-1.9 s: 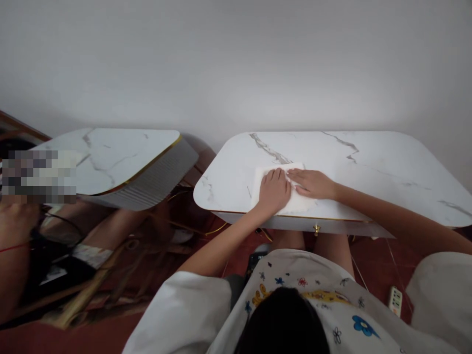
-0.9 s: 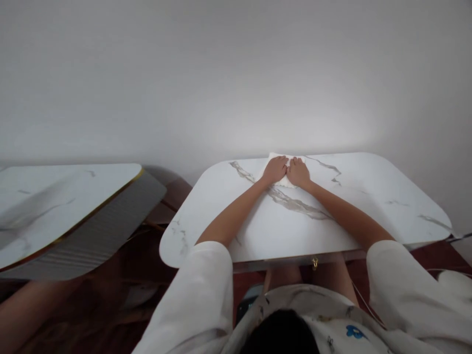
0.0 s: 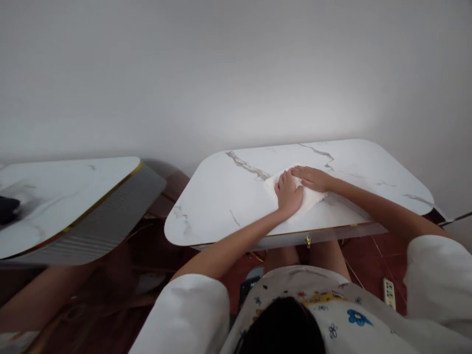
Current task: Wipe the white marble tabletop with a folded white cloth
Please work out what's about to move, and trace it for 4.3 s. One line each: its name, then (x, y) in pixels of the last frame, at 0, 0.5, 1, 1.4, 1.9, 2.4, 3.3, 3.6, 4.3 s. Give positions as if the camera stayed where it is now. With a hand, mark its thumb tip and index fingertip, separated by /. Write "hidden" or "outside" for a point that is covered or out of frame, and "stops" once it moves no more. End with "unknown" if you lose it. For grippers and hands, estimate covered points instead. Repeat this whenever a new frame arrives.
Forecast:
folded white cloth: (296, 191) (294, 152) (305, 168) (323, 205) (328, 167) (318, 148) (364, 205) (360, 178) (345, 148)
left hand: (296, 186)/(291, 168) (289, 146)/(290, 137) (301, 163)/(305, 159) (323, 201)/(324, 187) (324, 162)/(325, 163) (318, 145)/(320, 146) (370, 200)/(365, 185) (364, 173)/(360, 167) (347, 145)/(345, 144)
right hand: (299, 180)/(287, 173) (299, 146)/(294, 142) (309, 163)/(307, 155) (330, 199)/(323, 185) (331, 162)/(326, 155) (325, 145)/(320, 140) (375, 197)/(365, 184) (368, 172)/(359, 163) (353, 145)/(347, 140)

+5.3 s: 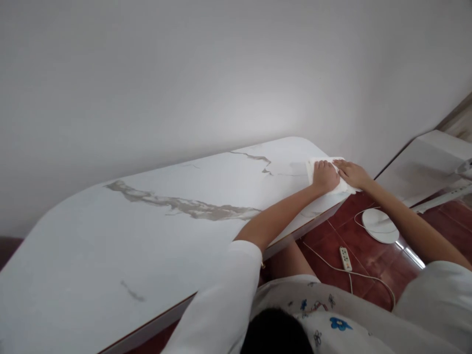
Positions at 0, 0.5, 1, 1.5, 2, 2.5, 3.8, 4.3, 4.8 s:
folded white cloth: (332, 177) (292, 147) (222, 162) (77, 212) (6, 347) (97, 248) (142, 285) (177, 209) (174, 172)
left hand: (335, 171)/(331, 167) (294, 143)/(292, 143) (218, 157)/(221, 156) (72, 210)/(85, 195) outside/(23, 301) (85, 248)/(90, 229) (135, 280)/(139, 249) (170, 206)/(170, 192) (169, 171)/(172, 162)
right hand: (338, 170)/(330, 163) (298, 142)/(293, 139) (225, 154)/(226, 154) (79, 205)/(83, 195) (16, 335)/(30, 292) (99, 234)/(90, 231) (146, 273)/(143, 248) (178, 201)/(171, 191) (178, 166)/(175, 162)

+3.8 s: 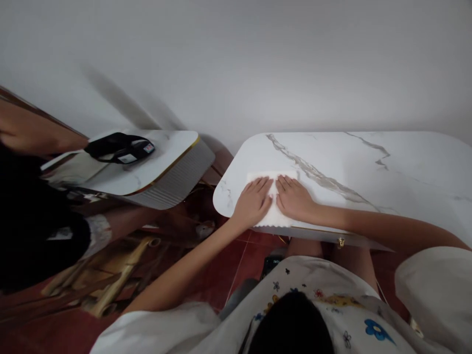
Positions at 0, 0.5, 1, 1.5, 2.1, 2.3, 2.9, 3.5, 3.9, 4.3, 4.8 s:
folded white cloth: (271, 200) (294, 164) (297, 137) (309, 156) (331, 197) (337, 177) (329, 139) (348, 175) (375, 204) (376, 165) (370, 138)
left hand: (271, 195)/(275, 178) (292, 160)/(294, 151) (296, 135)/(298, 129) (307, 153)/(309, 144) (329, 194)/(328, 178) (336, 173)/(336, 161) (330, 136)/(332, 132) (348, 172)/(349, 160) (375, 202)/(377, 187) (377, 160)/(377, 155) (374, 135)/(373, 132)
right hand: (276, 194)/(276, 179) (298, 158)/(295, 150) (303, 133)/(301, 130) (315, 153)/(313, 145) (337, 192)/(331, 178) (344, 172)/(338, 161) (337, 136)/(333, 130) (357, 172)/(351, 160) (391, 202)/(378, 184) (386, 160)/(376, 150) (381, 135)/(374, 129)

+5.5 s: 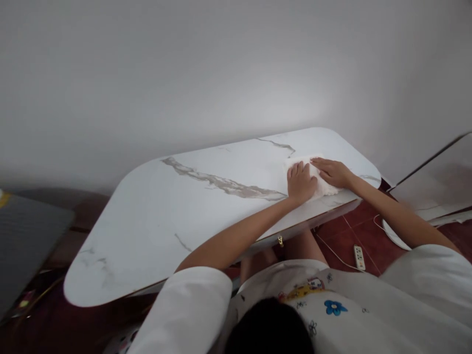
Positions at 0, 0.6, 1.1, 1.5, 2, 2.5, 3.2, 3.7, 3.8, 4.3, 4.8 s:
folded white cloth: (310, 178) (333, 170) (302, 140) (312, 139) (344, 172) (345, 152) (269, 145) (161, 168) (146, 179) (105, 269) (168, 212)
left hand: (311, 177)/(309, 166) (335, 167)/(333, 160) (302, 137)/(303, 135) (315, 136)/(313, 133) (346, 169)/(342, 160) (350, 149)/(346, 145) (265, 138)/(265, 136) (153, 162)/(160, 156) (138, 172)/(147, 163) (91, 262)/(102, 238) (156, 208)/(158, 193)
right hand: (319, 172)/(307, 162) (341, 164)/(330, 156) (308, 136)/(301, 132) (321, 135)/(313, 130) (353, 166)/(340, 157) (355, 148)/(345, 142) (272, 139)/(269, 136) (161, 165)/(167, 160) (145, 175)/(152, 167) (105, 264)/(114, 235) (167, 206)/(166, 196)

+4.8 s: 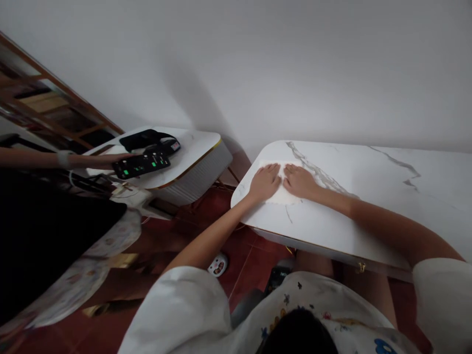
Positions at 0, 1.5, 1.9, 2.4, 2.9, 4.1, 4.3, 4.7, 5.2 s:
folded white cloth: (281, 182) (281, 213) (311, 187) (307, 152) (322, 158) (334, 174) (329, 158) (340, 152) (344, 192)
left hand: (277, 176)/(280, 166) (282, 204)/(284, 188) (310, 181)/(309, 169) (307, 146)/(308, 142) (321, 155)/(324, 147) (335, 169)/(333, 161) (329, 154)/(329, 149) (343, 147)/(343, 142) (345, 188)/(343, 175)
right hand: (284, 178)/(283, 170) (287, 209)/(288, 192) (317, 183)/(311, 172) (314, 147)/(310, 142) (327, 158)/(327, 150) (342, 172)/(336, 161) (336, 156)/(331, 148) (349, 151)/(346, 143) (352, 193)/(348, 178)

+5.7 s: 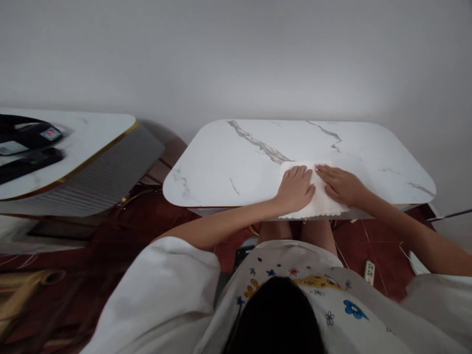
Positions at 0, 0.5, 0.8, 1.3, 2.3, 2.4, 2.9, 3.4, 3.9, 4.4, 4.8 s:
folded white cloth: (313, 190) (307, 144) (302, 129) (319, 145) (339, 158) (332, 150) (329, 132) (354, 161) (385, 183) (354, 144) (359, 132)
left hand: (312, 184)/(312, 174) (304, 134)/(306, 137) (304, 121)/(304, 121) (317, 138)/(317, 135) (343, 150)/(343, 147) (336, 142)/(336, 139) (336, 125)/(335, 124) (363, 155)/(360, 147) (397, 174)/(391, 166) (362, 137)/(358, 135) (370, 126)/(364, 125)
right hand: (325, 184)/(313, 171) (310, 136)/(306, 131) (309, 122)/(305, 119) (321, 138)/(317, 132) (345, 147)/(338, 141) (338, 140)/(332, 135) (337, 123)/(333, 121) (364, 154)/(358, 146) (397, 173)/(388, 161) (361, 136)/(356, 131) (369, 126)/(363, 122)

